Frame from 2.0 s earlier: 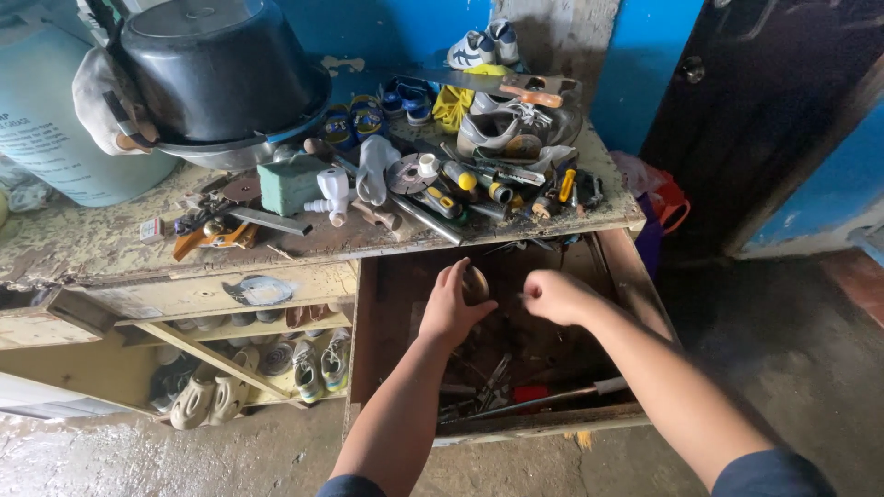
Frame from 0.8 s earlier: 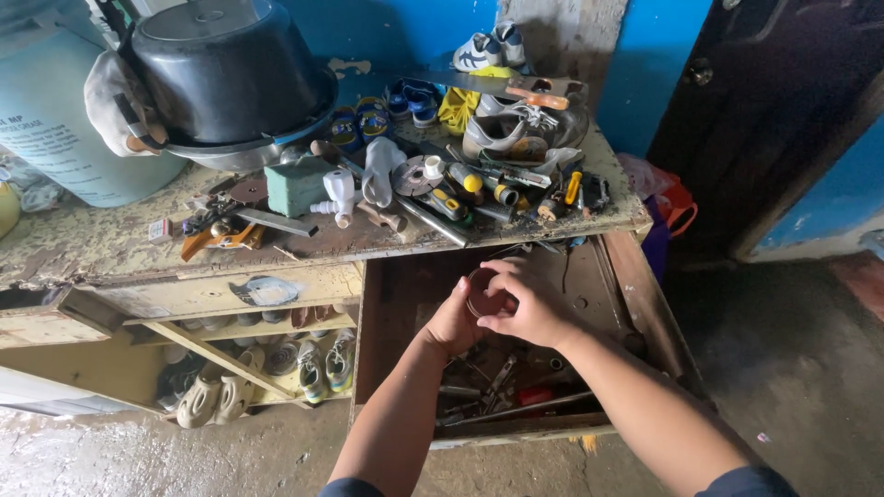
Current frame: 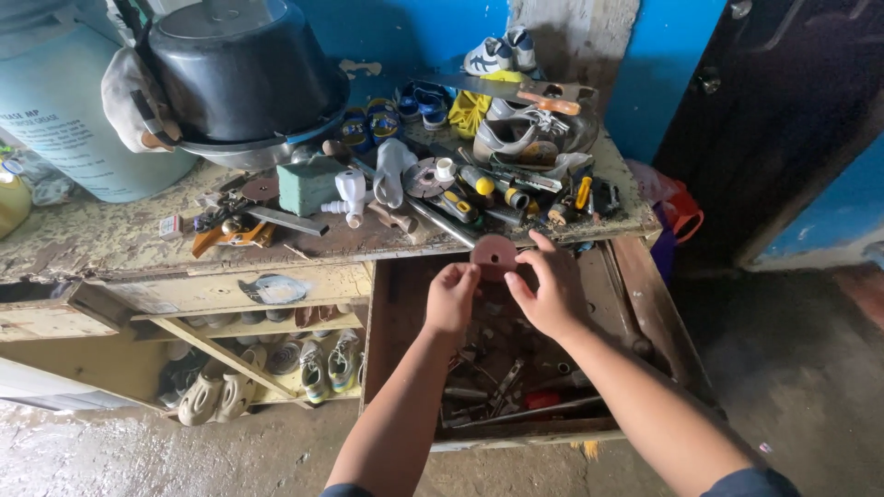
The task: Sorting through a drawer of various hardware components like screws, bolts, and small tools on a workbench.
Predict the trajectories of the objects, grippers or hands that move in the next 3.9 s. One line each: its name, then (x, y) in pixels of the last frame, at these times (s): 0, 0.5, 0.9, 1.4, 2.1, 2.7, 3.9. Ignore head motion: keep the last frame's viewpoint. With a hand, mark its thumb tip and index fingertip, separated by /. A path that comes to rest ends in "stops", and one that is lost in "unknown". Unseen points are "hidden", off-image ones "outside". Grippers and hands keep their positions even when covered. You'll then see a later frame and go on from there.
reddish-brown sanding disc: (493, 257) (406, 177) (416, 173) stops
left hand: (477, 268)/(481, 273) (400, 183)/(403, 190) (425, 199)/(397, 176) (509, 307)/(507, 288) (507, 282)/(501, 265) (468, 316)/(458, 294) (438, 205)/(417, 187)
right hand: (509, 273)/(519, 261) (527, 268)/(530, 266) (543, 274)/(542, 273) (525, 295)/(522, 294) (528, 301)/(526, 298) (505, 301)/(503, 297) (518, 297)/(514, 296)

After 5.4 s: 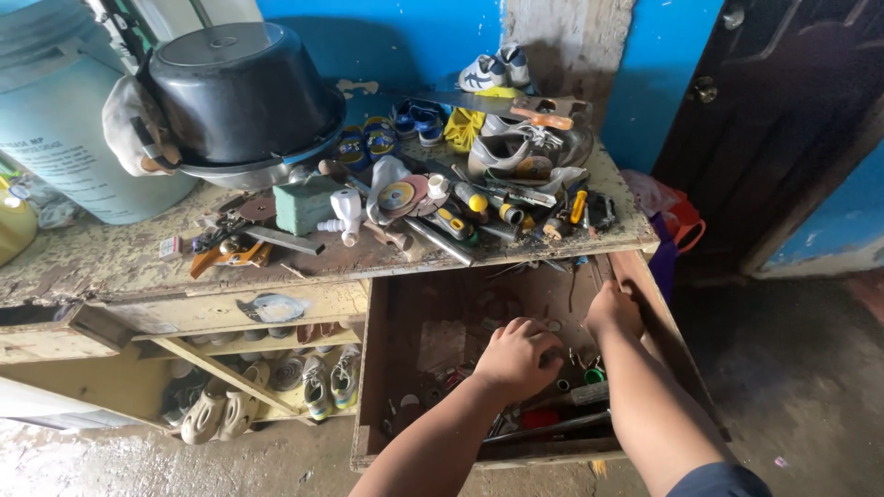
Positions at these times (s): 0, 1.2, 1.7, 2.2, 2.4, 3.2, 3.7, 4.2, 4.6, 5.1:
long rusty ring wrench: (605, 283) (527, 285) (501, 295) (477, 195) (464, 159) (509, 192) stops
black L-shaped shelf bracket: hidden hidden hidden hidden hidden hidden hidden (492, 288) (461, 306) (434, 255)
left hand: (559, 362)/(557, 347) (500, 332)/(483, 317) (501, 330)/(485, 315) (515, 334)/(503, 320) (512, 333)/(501, 318) (512, 330)/(503, 318) (508, 330)/(499, 319) (508, 312)/(503, 321) (510, 306)/(508, 331) (488, 287)/(499, 297)
right hand: (609, 300)/(609, 300) (549, 299)/(548, 304) (530, 306)/(531, 312) (485, 215)/(499, 211) (486, 175)/(497, 162) (497, 280)/(489, 278) (529, 275)/(536, 278) (535, 300)/(534, 301) (529, 315)/(525, 320) (495, 301)/(493, 284)

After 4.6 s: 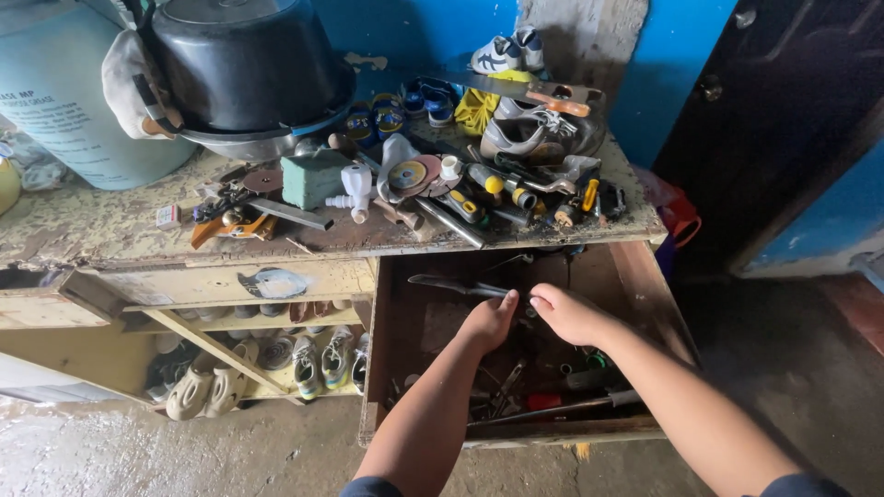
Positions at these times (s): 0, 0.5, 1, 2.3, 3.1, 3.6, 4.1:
black L-shaped shelf bracket: (467, 287) (441, 235) (442, 232) (523, 288) (479, 245) (243, 173) (241, 170)
left hand: (518, 288)/(511, 313) (497, 269)/(507, 280) (492, 270)/(484, 278) (469, 271)/(458, 258) (492, 250)/(482, 250) (264, 214)/(283, 225) (238, 188)/(240, 199)
right hand: (535, 298)/(530, 304) (499, 284)/(498, 267) (512, 288)/(512, 270) (537, 277)/(518, 274) (496, 241)/(487, 243) (388, 235)/(394, 230) (387, 253)/(395, 254)

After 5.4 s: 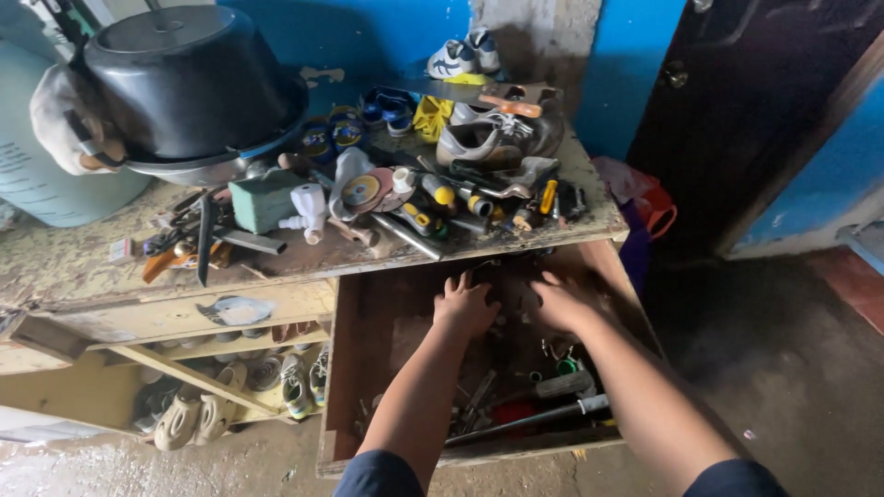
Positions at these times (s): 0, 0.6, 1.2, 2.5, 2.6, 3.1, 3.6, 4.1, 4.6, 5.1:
blue-gray grinding disc: hidden hidden (502, 278) (501, 292) (501, 293) (473, 277) (399, 278) (321, 304) (268, 264) (258, 185)
curled gray cable: hidden hidden hidden hidden hidden (499, 316) (431, 292) (346, 263) (325, 286) (376, 296)
left hand: (499, 304)/(489, 285) (499, 290)/(486, 279) (509, 309)/(498, 308) (491, 298)/(472, 294) (492, 300)/(476, 300) (484, 276)/(453, 269) (376, 269)/(374, 266) (277, 295)/(307, 269) (241, 259)/(245, 243) (279, 189)/(236, 164)
right hand: (527, 307)/(526, 284) (525, 310)/(535, 296) (523, 293)/(521, 287) (521, 288)/(526, 276) (521, 289)/(523, 279) (487, 286)/(484, 270) (401, 292)/(407, 272) (375, 268)/(375, 259) (354, 278)/(359, 265) (398, 286)/(409, 279)

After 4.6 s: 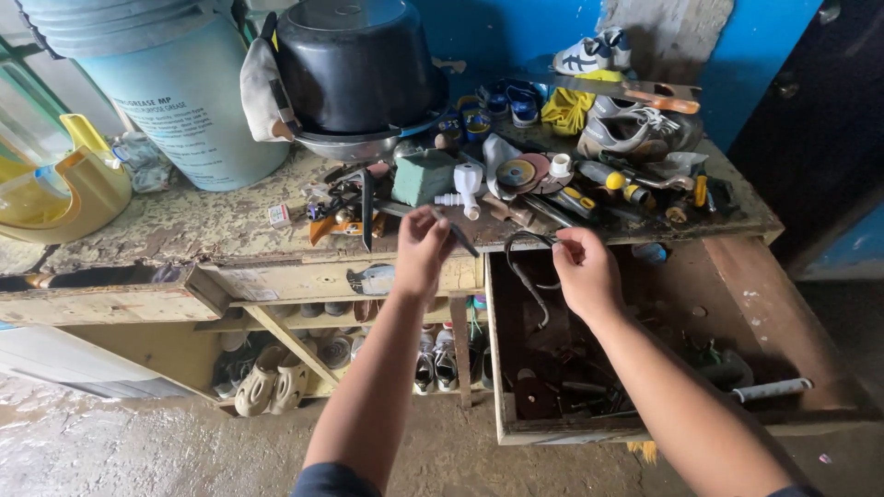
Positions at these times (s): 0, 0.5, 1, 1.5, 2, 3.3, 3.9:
blue-gray grinding disc: (456, 233) (463, 158) (530, 170) (521, 180) stops
curled gray cable: (522, 255) (550, 273) (559, 271) (575, 249) (570, 210) (326, 180) (321, 194)
left hand: (446, 224)/(432, 213) (487, 162)/(454, 136) (555, 193)/(531, 165) (547, 232)/(536, 206) (544, 248)/(556, 261) (325, 170)/(335, 183) (324, 189)/(295, 201)
right hand: (556, 250)/(557, 238) (579, 263)/(581, 258) (589, 261)/(591, 255) (614, 250)/(615, 244) (615, 215)/(619, 211) (509, 222)/(506, 215) (678, 214)/(633, 214)

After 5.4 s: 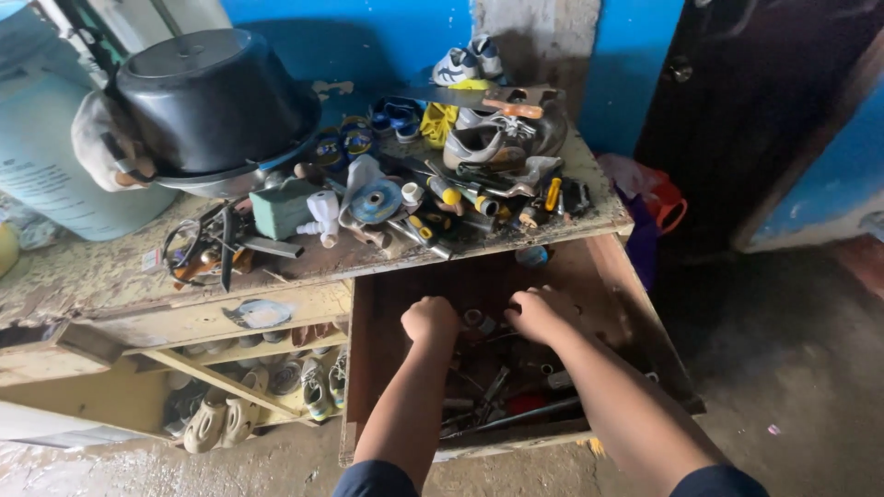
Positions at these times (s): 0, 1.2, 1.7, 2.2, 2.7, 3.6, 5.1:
small rusty open-end wrench: hidden (488, 281) (485, 234) (473, 178) (485, 187) stops
gray cutting disc with red label: (477, 324) (477, 324) (477, 324) (477, 324) (464, 318) (470, 287) (335, 244)
left hand: (447, 315)/(438, 320) (492, 325)/(485, 333) (443, 305)/(432, 305) (436, 310)/(428, 306) (442, 311)/(435, 305) (428, 289)/(423, 275) (341, 263)/(297, 242)
right hand: (507, 311)/(510, 303) (483, 305)/(493, 317) (516, 253)/(518, 271) (482, 182)/(478, 181) (456, 304)/(456, 298) (466, 278)/(451, 267) (374, 259)/(377, 252)

